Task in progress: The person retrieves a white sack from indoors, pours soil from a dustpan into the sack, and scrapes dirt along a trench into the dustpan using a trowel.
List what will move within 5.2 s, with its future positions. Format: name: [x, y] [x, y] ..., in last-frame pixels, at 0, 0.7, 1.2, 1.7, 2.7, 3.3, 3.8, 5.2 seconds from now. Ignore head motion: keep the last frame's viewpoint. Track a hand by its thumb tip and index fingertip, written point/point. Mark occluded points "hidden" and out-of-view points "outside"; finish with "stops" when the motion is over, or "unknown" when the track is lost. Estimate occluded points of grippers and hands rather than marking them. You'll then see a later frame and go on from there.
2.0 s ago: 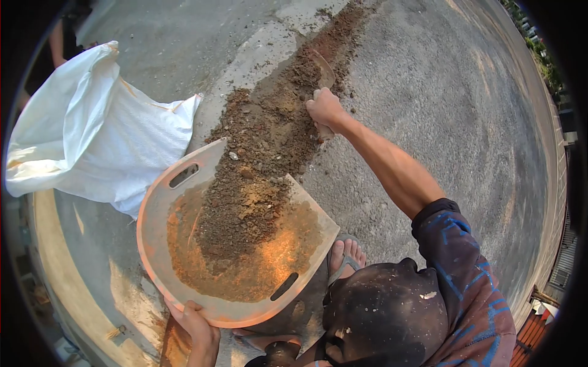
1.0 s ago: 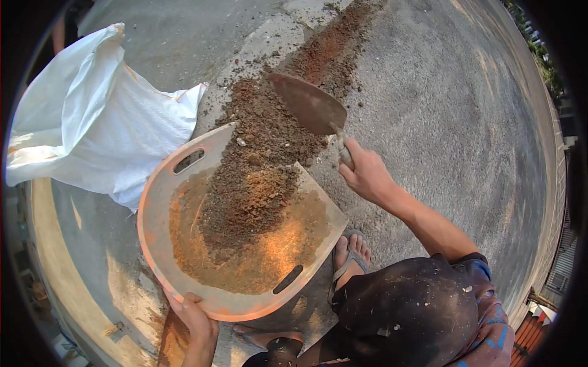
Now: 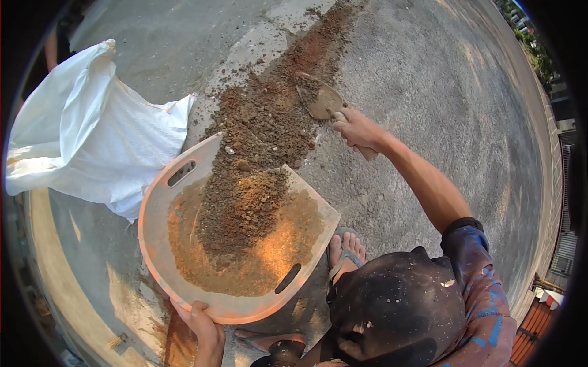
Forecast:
metal trowel with wooden handle: [328, 107] [318, 61] [305, 67] [304, 63] [269, 147] [307, 70] [322, 45] [302, 61]
left hand: [204, 304]/[176, 282] [205, 306]/[178, 286] [204, 305]/[177, 285] [200, 305]/[174, 281] [193, 304]/[179, 284] [195, 307]/[178, 286] [197, 306]/[179, 287] [170, 282]/[156, 260]
right hand: [339, 120]/[343, 122] [315, 76]/[317, 80] [290, 78]/[290, 85] [279, 69]/[277, 72] [307, 171]/[309, 161] [283, 73]/[285, 75] [304, 43]/[307, 46] [285, 61]/[285, 65]

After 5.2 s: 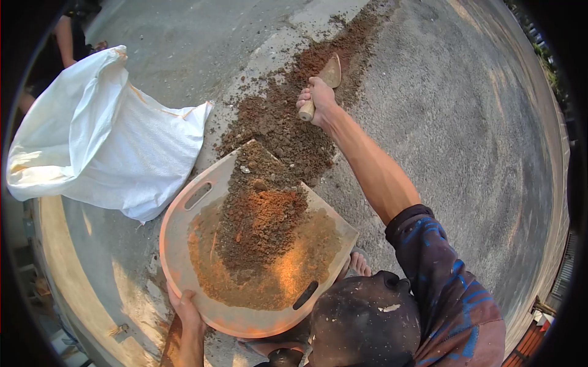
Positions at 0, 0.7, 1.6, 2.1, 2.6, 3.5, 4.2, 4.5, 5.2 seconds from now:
metal trowel with wooden handle: [327, 79] [316, 107] [358, 40] [357, 42] [355, 47] [367, 24] [362, 27] [382, 21] [378, 24]
orange plastic dustpan: [254, 243] [254, 245] [262, 231] stops
left hand: [191, 292]/[176, 270] [190, 290]/[178, 269] [189, 292]/[173, 275] [216, 176]/[219, 145] [253, 87]/[225, 74] unknown
right hand: [310, 77]/[309, 82] [323, 142]/[328, 146] [343, 40]/[341, 43] [335, 45]/[336, 46] [332, 53]/[333, 54] [351, 32]/[354, 33] [346, 30]/[350, 31] [362, 27]/[365, 29] [360, 24]/[365, 29]

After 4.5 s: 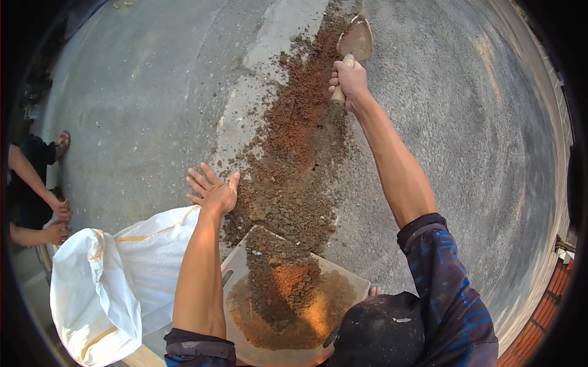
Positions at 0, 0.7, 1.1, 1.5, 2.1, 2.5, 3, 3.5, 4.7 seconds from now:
metal trowel with wooden handle: [354, 50] [349, 49] [352, 50] [357, 40] [330, 50] [332, 51] [318, 74] [326, 64] [318, 65]
right hand: [332, 65]/[335, 66] [328, 57]/[334, 59] [326, 64]/[330, 65] [328, 55]/[330, 57] [313, 64]/[318, 64] [317, 66]/[321, 68] [320, 87]/[321, 92] [338, 67]/[329, 74] [326, 67]/[333, 81]

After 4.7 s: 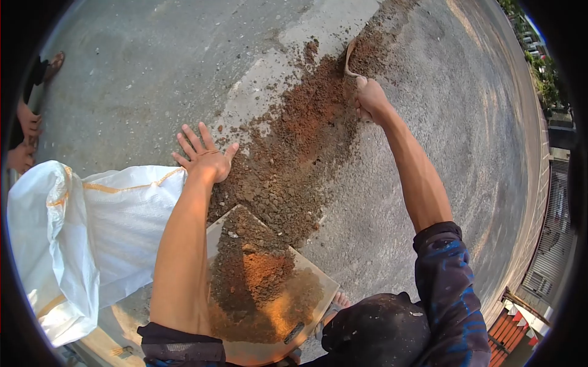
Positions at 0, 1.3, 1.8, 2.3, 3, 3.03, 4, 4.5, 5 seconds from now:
metal trowel with wooden handle: [351, 70] [389, 43] [378, 72] [396, 60] [394, 34] [392, 32] [394, 60] [394, 34] [387, 76]
right hand: [358, 74]/[358, 89] [375, 50]/[377, 56] [363, 92]/[367, 92] [381, 58]/[380, 61] [383, 35]/[385, 40] [381, 35]/[382, 41] [398, 86]/[398, 77] [404, 57]/[401, 46] [406, 112]/[400, 96]

